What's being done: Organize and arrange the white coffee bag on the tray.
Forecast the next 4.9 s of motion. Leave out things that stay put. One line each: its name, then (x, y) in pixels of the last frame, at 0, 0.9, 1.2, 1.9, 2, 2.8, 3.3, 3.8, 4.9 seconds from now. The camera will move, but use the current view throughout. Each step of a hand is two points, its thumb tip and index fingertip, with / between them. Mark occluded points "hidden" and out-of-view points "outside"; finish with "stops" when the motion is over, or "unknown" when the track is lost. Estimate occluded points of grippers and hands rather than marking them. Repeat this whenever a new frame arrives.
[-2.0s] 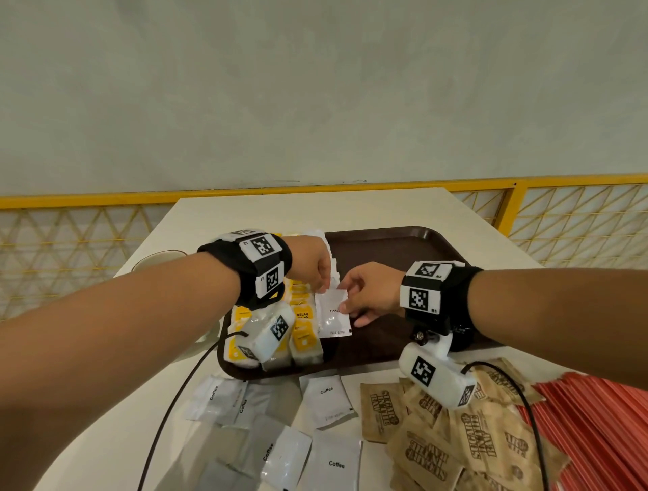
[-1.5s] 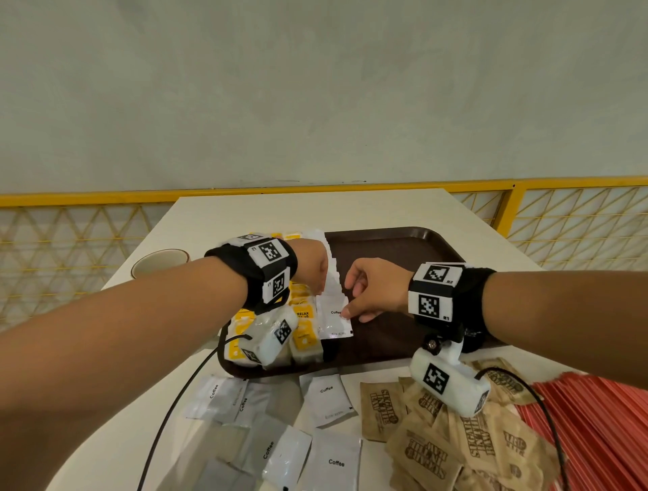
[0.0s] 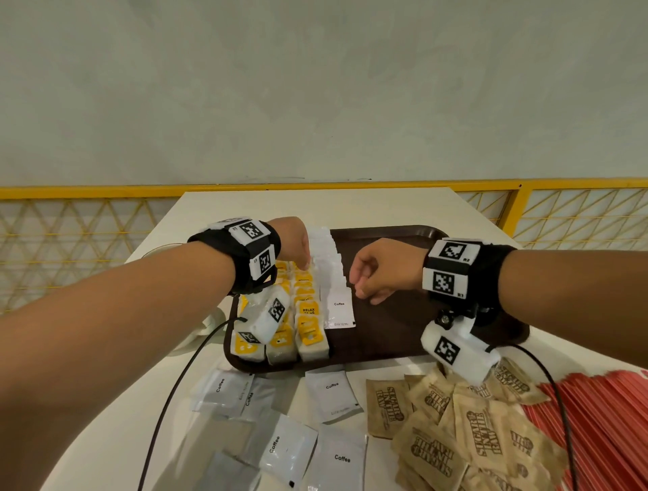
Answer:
bunch of white coffee packets: (326, 435) (326, 435) (326, 435) (326, 435) (326, 435) (326, 435) (326, 435) (326, 435) (331, 399)
left hand: (309, 264)/(306, 262) (313, 265)/(309, 261) (311, 266)/(307, 261) (313, 265)/(308, 263) (312, 265)/(307, 263) (309, 254)/(307, 254) (312, 256)/(308, 254) (308, 257)/(307, 259) outside/(222, 485)
right hand: (358, 295)/(352, 285) (354, 285)/(347, 282) (352, 283)/(347, 278) (342, 321)/(343, 295) (342, 319)/(344, 294) (354, 276)/(348, 267) (345, 268)/(335, 256) (339, 315)/(341, 290) (319, 428)/(295, 386)

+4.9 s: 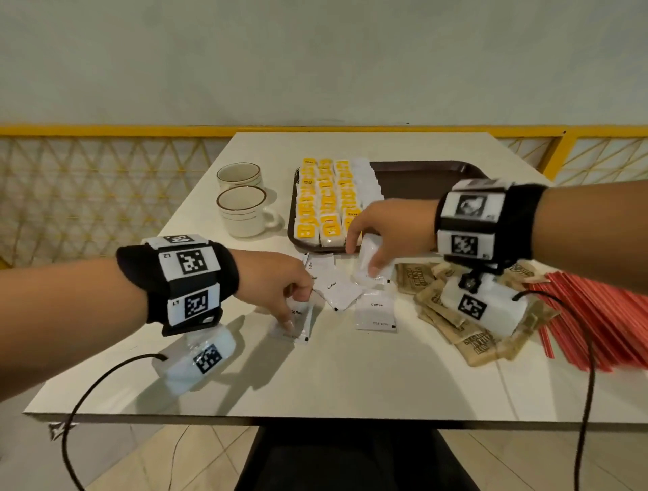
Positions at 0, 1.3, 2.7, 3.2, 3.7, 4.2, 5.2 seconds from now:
bunch of white coffee packets: (372, 267) (336, 272) (451, 94) (482, 92) (497, 73) (508, 68) (520, 63)
small bunch of white coffee packets: (295, 319) (278, 257) (381, 81) (414, 119) (392, 111) (365, 106) (360, 111)
left hand: (297, 329)/(296, 305) (287, 268)/(284, 258) (402, 72)/(397, 68) (416, 100)/(430, 99) (397, 102)/(408, 85) (385, 99)/(391, 79) (385, 77)/(387, 73)
right hand: (364, 276)/(346, 252) (329, 280)/(310, 243) (429, 97)/(433, 68) (462, 98)/(464, 63) (476, 77)/(491, 49) (487, 74)/(499, 42) (499, 71)/(514, 35)

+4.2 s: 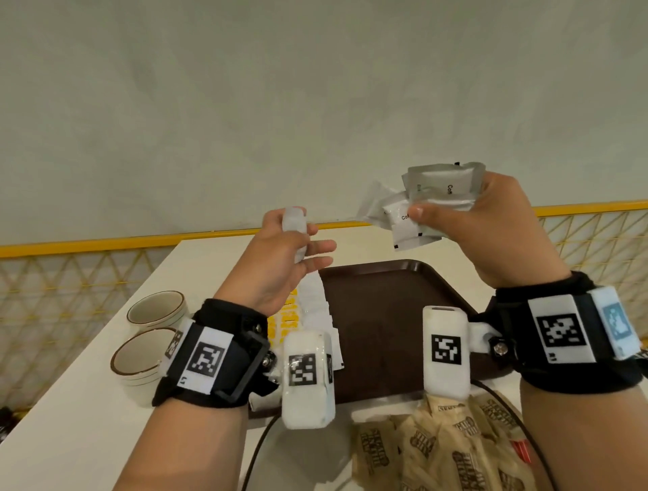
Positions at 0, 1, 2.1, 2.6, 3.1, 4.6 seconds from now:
bunch of white coffee packets: (428, 200) (438, 197) (403, 215) (412, 206) (392, 216) (386, 226)
small bunch of white coffee packets: (295, 229) (287, 237) (313, 236) (320, 226) (317, 228) (291, 223)
left hand: (306, 231)/(311, 210) (301, 213)/(304, 207) (275, 182)/(340, 202) (311, 204)/(339, 204) (363, 234)/(362, 225) (330, 224)/(325, 220)
right hand: (407, 209)/(412, 179) (419, 207)/(424, 173) (395, 224)/(383, 195) (385, 218)/(387, 192) (364, 232)/(367, 202) (374, 235)/(364, 227)

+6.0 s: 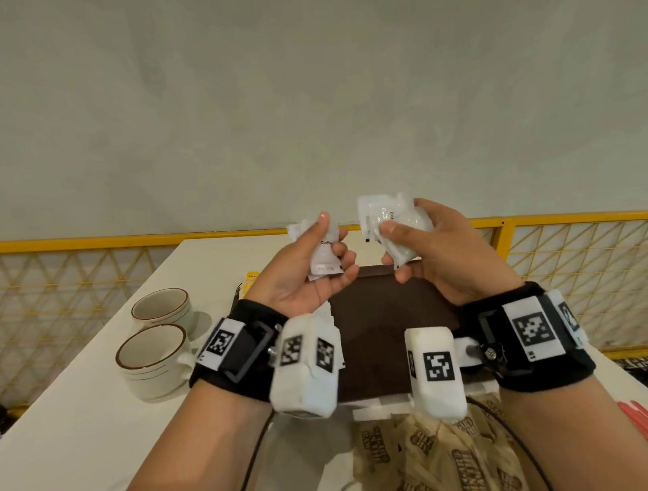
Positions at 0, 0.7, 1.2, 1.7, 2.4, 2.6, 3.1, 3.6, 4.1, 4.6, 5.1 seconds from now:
bunch of white coffee packets: (393, 225) (402, 245) (347, 267) (356, 276) (323, 286) (337, 309) (342, 349) (333, 363) stops
left hand: (329, 211)/(348, 231) (351, 256)/(354, 239) (371, 248)/(385, 248) (378, 261)/(390, 258) (348, 263)/(358, 267) (366, 286)/(367, 288) (338, 336)/(338, 333) (315, 331)/(322, 334) (308, 330)/(304, 332) (322, 365)/(311, 345) (324, 356)/(316, 340)
right hand: (382, 220)/(381, 217) (398, 245)/(388, 197) (347, 264)/(345, 219) (343, 311)/(329, 247) (336, 292)/(329, 284) (342, 319)/(328, 308) (345, 356)/(338, 349) (340, 367)/(338, 351) (353, 367)/(350, 344) (350, 361)/(350, 345) (343, 372)/(346, 355)

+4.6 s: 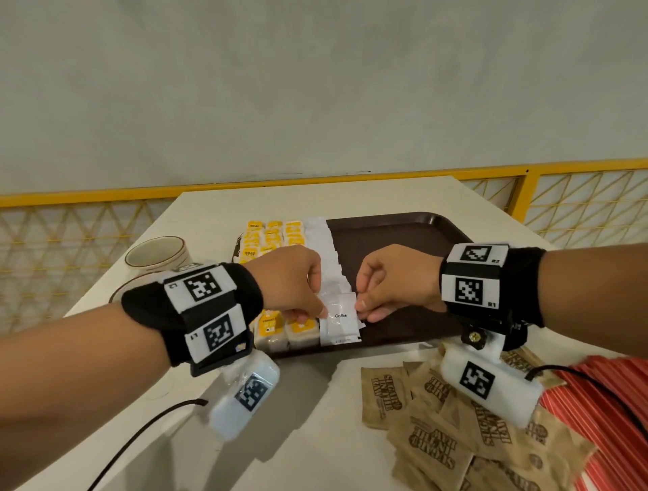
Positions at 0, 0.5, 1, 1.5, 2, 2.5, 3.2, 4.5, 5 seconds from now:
left hand: (329, 313)/(316, 293) (331, 304)/(322, 288) (328, 293)/(321, 294) (312, 284)/(309, 287) (303, 267)/(303, 269) (317, 269)/(311, 273) (307, 253)/(305, 255) (320, 249)/(313, 246) (316, 258)/(304, 255)
right hand: (359, 309)/(359, 293) (351, 321)/(355, 303) (358, 315)/(361, 298) (364, 311)/(358, 299) (362, 305)/(356, 301) (360, 282)/(354, 278) (355, 276)/(339, 265) (351, 285)/(336, 268) (351, 287)/(339, 267)

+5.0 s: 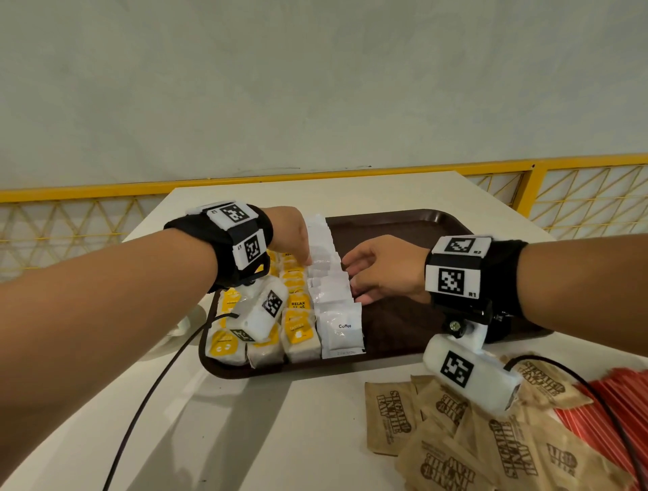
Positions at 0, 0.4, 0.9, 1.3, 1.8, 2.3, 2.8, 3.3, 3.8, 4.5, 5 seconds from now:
left hand: (314, 259)/(302, 256) (316, 255)/(308, 256) (311, 274)/(304, 275) (318, 272)/(312, 274) (316, 271)/(305, 270) (314, 271)/(299, 275) (313, 286)/(308, 290) (318, 286)/(299, 289) (316, 284)/(304, 285) (311, 273)/(307, 277) (309, 265)/(301, 267)
right hand: (353, 291)/(339, 269) (349, 283)/(337, 263) (359, 293)/(349, 283) (357, 295)/(346, 287) (358, 289)/(348, 278) (360, 298)/(351, 292) (352, 301)/(348, 298) (354, 321)/(353, 303) (351, 311)/(352, 305) (349, 268)/(343, 283) (344, 267)/(338, 274)

